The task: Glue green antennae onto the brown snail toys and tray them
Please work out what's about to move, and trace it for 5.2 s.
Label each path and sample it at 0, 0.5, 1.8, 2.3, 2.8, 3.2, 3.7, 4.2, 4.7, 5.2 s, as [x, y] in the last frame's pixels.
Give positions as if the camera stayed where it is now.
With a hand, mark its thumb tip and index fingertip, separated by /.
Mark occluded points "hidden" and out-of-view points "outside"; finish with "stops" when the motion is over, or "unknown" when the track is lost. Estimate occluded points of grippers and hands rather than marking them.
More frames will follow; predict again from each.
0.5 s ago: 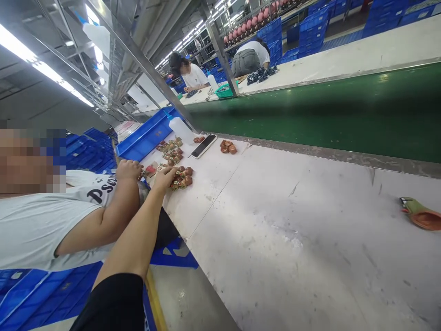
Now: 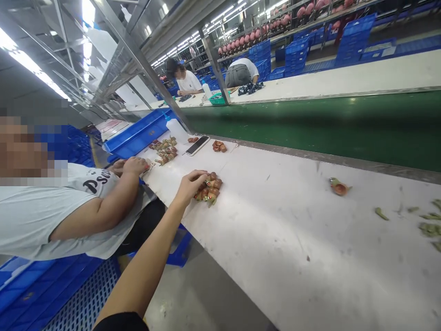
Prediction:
bunch of brown snail toys: [208, 188] [329, 250] outside stops
brown and green snail toy: hidden [348, 275] outside hidden hidden hidden hidden hidden hidden hidden
left hand: [209, 171]/[207, 170] [326, 228]/[327, 228] outside unknown

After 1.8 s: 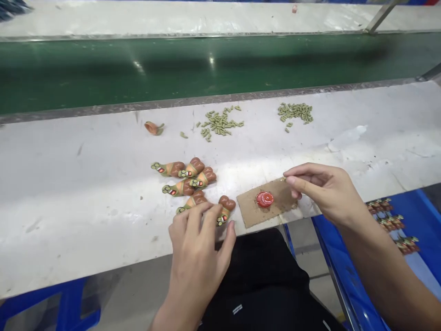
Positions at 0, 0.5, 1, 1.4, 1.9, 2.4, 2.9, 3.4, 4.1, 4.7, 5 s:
brown and green snail toy: [224, 211] [228, 221] [243, 225] [248, 222] [254, 225] [253, 236] [254, 233] [236, 215] [241, 216] [245, 213] [243, 222]
small green antenna piece: hidden [284, 192] [271, 197] [278, 202] [273, 205] [272, 211] [277, 212] [247, 198] [248, 193] [246, 195] [237, 207]
small green antenna piece: hidden hidden hidden hidden [288, 134] [288, 134] [288, 134] [289, 129] [272, 213] [276, 197] [269, 198]
left hand: [224, 220]/[227, 208] [240, 221]/[237, 203] [256, 217]/[258, 216] [260, 216]/[260, 207] [270, 217]/[273, 208] [271, 223]/[274, 212] [274, 228]/[277, 212] [244, 207]/[250, 210] [267, 207]/[250, 203] [257, 213]/[257, 211] [251, 222]/[245, 213]
right hand: [281, 181]/[284, 178] [281, 191]/[282, 192] [276, 198]/[268, 206] [279, 198]/[277, 200] [273, 204]/[275, 201] [274, 211]/[272, 211] [274, 214]/[273, 203] [293, 131]/[290, 130] [269, 213]/[270, 222] [275, 198]/[272, 200] [273, 197]/[269, 202]

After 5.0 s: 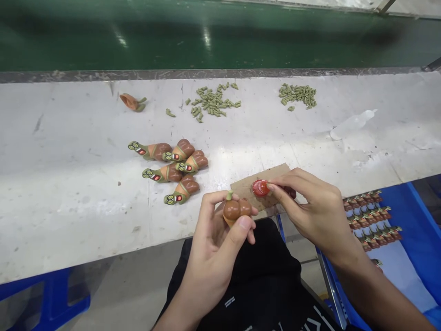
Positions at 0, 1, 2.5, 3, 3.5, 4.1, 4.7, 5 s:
brown and green snail toy: [236, 212] [253, 216] hidden [427, 257] hidden hidden hidden hidden
brown and green snail toy: [183, 190] [183, 190] [183, 190] [183, 190] [197, 195] [202, 214] [244, 231] [248, 242]
small green antenna piece: [229, 196] [261, 195] hidden hidden hidden hidden hidden hidden
small green antenna piece: [267, 186] [276, 199] hidden hidden hidden hidden hidden hidden
small green antenna piece: hidden hidden hidden hidden hidden [221, 117] [268, 216] [280, 218]
left hand: [244, 212]/[239, 202] [274, 215]/[275, 204] unknown
right hand: [271, 185]/[265, 191] [272, 200]/[272, 201] unknown

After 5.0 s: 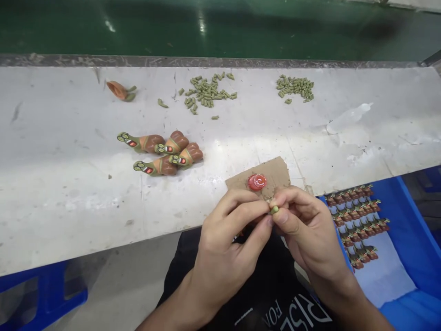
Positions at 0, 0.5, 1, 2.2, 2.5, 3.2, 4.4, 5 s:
brown and green snail toy: [243, 234] [238, 235] [240, 218] [254, 213] [255, 214] [221, 198] [230, 204] [233, 212]
small green antenna piece: [274, 210] [266, 228] [262, 179] [271, 195] [269, 198] [226, 180] [241, 177] [246, 186]
small green antenna piece: hidden hidden hidden [286, 115] [286, 115] [291, 96] [273, 183] [262, 218]
left hand: [269, 213]/[279, 215] [259, 226]/[269, 235] [248, 213]/[251, 206] [265, 213]/[269, 202] [266, 214]/[271, 202] [219, 192]/[221, 186] [255, 201]/[244, 191] [268, 213]/[251, 203]
right hand: [268, 212]/[272, 208] [261, 233]/[263, 226] [266, 177]/[259, 182] [269, 194]/[269, 192] [267, 196]/[266, 194] [294, 108]/[285, 100] [273, 176]/[273, 183] [263, 215]/[263, 212]

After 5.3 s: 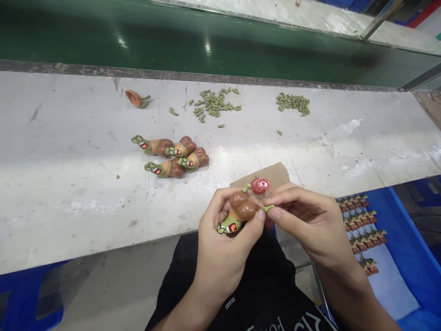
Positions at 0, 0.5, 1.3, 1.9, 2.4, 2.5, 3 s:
brown and green snail toy: [237, 212] [244, 218] [235, 216] [245, 211] [246, 213] [246, 213] [249, 221]
small green antenna piece: [247, 188] [244, 204] [232, 203] [245, 191] [247, 194] [247, 194] [255, 206]
small green antenna piece: [268, 209] [267, 182] [274, 184] [265, 193] [265, 199] [264, 199] [262, 207]
left hand: [263, 205]/[251, 202] [251, 214]/[247, 206] [249, 212]/[239, 204] [263, 210]/[259, 205] [263, 215]/[258, 206] [264, 215]/[259, 206] [266, 228]/[260, 213]
right hand: [262, 213]/[265, 208] [270, 180]/[264, 184] [276, 183]/[270, 184] [265, 193]/[263, 193] [264, 199]/[261, 199] [264, 199]/[262, 200] [264, 208]/[260, 210]

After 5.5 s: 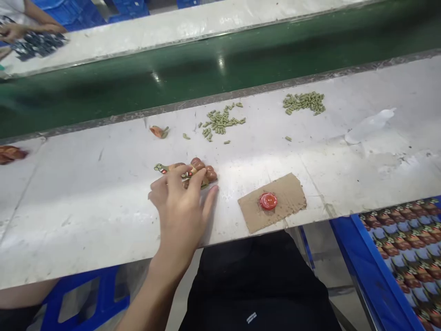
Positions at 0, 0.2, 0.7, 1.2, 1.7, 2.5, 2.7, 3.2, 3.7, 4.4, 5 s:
brown and green snail toy: [205, 177] [211, 185] [211, 215] [220, 230] [243, 238] [251, 242] [252, 242] [242, 238] [243, 232] [249, 232] [256, 237]
small green antenna piece: [227, 142] [227, 142] [227, 145] [249, 206] [271, 225] [271, 200] [272, 203] [275, 201] [271, 214] [270, 215] [271, 221]
left hand: [211, 187]/[209, 174] [216, 190]/[219, 186] [223, 208]/[221, 197] [247, 218]/[249, 208] [263, 229]/[265, 224] [267, 237]/[269, 227] [267, 237]/[269, 225] [259, 230]/[258, 214] [266, 227]/[267, 223] [270, 229]/[269, 223] [275, 245]/[274, 228]

